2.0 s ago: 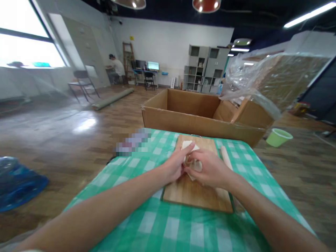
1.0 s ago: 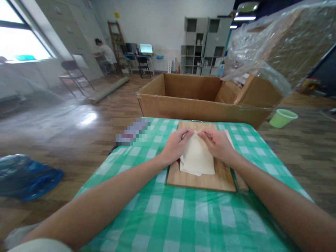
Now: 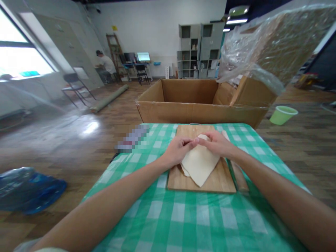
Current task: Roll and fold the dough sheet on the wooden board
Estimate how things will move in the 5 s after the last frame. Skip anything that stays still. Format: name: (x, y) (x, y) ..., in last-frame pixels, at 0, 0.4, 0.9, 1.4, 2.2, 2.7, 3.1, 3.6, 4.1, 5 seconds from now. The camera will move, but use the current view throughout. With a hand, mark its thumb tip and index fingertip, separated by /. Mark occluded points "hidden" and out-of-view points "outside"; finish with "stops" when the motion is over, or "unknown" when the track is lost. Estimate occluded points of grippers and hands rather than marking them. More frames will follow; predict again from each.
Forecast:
pale dough sheet: (200, 161) (200, 162) (201, 159) (201, 157) (205, 157) (200, 157) (200, 160) (199, 160) (198, 162) (202, 159)
left hand: (199, 144)/(200, 148) (200, 144)/(199, 150) (199, 144)/(195, 153) (200, 147)/(200, 147) (200, 147)/(199, 153) (196, 142)/(196, 143) (197, 143)/(196, 140) (194, 142)/(193, 142) (198, 144)/(195, 144) (198, 146)/(196, 144)
right hand: (194, 141)/(197, 146) (195, 139)/(198, 146) (195, 144)/(198, 148) (196, 143)/(196, 143) (201, 135)/(204, 144) (199, 135)/(197, 141) (197, 141)/(192, 140) (198, 136)/(197, 143) (194, 142)/(195, 145) (197, 140)/(200, 147)

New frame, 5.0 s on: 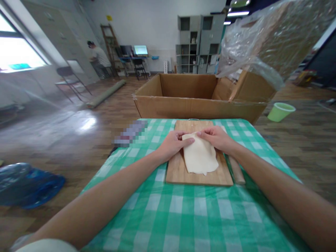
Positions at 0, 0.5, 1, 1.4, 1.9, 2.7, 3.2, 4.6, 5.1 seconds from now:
pale dough sheet: (200, 153) (194, 120) (194, 140) (198, 148) (196, 146) (197, 156) (200, 163) (204, 157) (201, 153)
small pale rolling pin: (231, 157) (231, 157) (231, 157) (231, 157) (231, 157) (207, 128) (201, 149) (214, 124) (202, 128)
left hand: (196, 141)/(194, 139) (184, 123)/(183, 121) (188, 140)/(186, 130) (189, 144)/(190, 135) (188, 142)/(187, 131) (187, 151)/(180, 156) (194, 139)/(193, 135) (206, 174)/(214, 161) (201, 169)/(204, 153)
right hand: (195, 134)/(199, 142) (200, 124)/(196, 123) (201, 132)/(197, 126) (200, 138)/(200, 138) (219, 128)/(224, 128) (213, 136)/(215, 139) (204, 155)/(206, 153) (213, 138)/(216, 139) (203, 141)/(207, 141)

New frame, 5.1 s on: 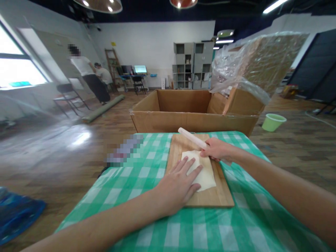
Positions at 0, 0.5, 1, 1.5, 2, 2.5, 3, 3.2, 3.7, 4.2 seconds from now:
small pale rolling pin: (198, 142) (193, 156) (194, 152) (194, 152) (194, 148) (195, 155) (196, 162) (196, 157) (196, 150) (196, 166)
left hand: (200, 188)/(203, 169) (189, 154)/(187, 143) (189, 150)/(183, 143) (191, 146)/(186, 146) unknown
right hand: (201, 156)/(205, 155) (199, 155)/(199, 152) (199, 144)/(198, 142) (201, 146)/(200, 143) (199, 141)/(198, 139) (203, 156)/(203, 145) (206, 177)/(204, 155) (204, 161)/(202, 150) (201, 143)/(200, 144) (205, 191)/(207, 162)

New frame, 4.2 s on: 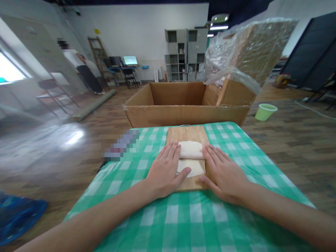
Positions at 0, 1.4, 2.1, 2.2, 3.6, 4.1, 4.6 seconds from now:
small pale rolling pin: (191, 155) (196, 160) (188, 154) (186, 148) (189, 141) (191, 155) (190, 155)
left hand: (189, 169)/(181, 147) (192, 179)/(188, 158) (182, 147)/(178, 145) (180, 138)/(178, 135) unknown
right hand: (199, 177)/(201, 151) (212, 177)/(206, 160) (193, 145)/(197, 143) (191, 137)/(196, 137) (189, 136)/(189, 131) (195, 167)/(200, 147) (196, 161)/(200, 147)

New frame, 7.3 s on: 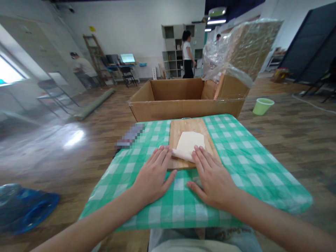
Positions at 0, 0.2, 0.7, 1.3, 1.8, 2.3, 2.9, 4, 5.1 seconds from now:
small pale rolling pin: (185, 157) (184, 157) (192, 144) (186, 158) (185, 159) (189, 145) (208, 121) (217, 128) (193, 141)
left hand: (175, 172)/(174, 151) (175, 174)/(174, 154) (185, 142)/(182, 133) (179, 185)/(177, 154) (176, 190)/(176, 158) (183, 142)/(183, 133) (180, 141)/(175, 140) (178, 146)/(186, 146) (175, 123)/(177, 128)
right hand: (188, 184)/(192, 154) (187, 187)/(190, 156) (195, 140)/(198, 135) (190, 184)/(192, 154) (189, 192)/(190, 158) (193, 146)/(194, 135) (214, 129)/(216, 132) (219, 134)/(223, 135) (205, 143)/(202, 141)

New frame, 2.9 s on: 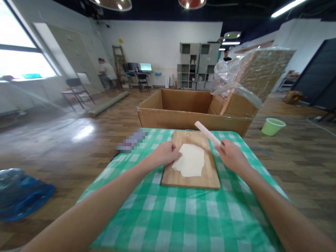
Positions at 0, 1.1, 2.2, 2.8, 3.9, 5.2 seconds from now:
pale dough sheet: (190, 160) (191, 157) (190, 158) (191, 158) (189, 153) (189, 154)
small pale rolling pin: (211, 137) (220, 146) (193, 157) (205, 147) (214, 153) (214, 153)
left hand: (180, 154)/(175, 152) (177, 161)/(185, 162) (177, 136)/(178, 141) (189, 171)/(187, 167) (188, 166)/(187, 169) (181, 175)/(181, 169)
right hand: (216, 147)/(218, 150) (222, 152)/(226, 155) (205, 161)/(203, 158) (215, 153)/(215, 153) (197, 167)/(197, 165) (188, 167)/(187, 168)

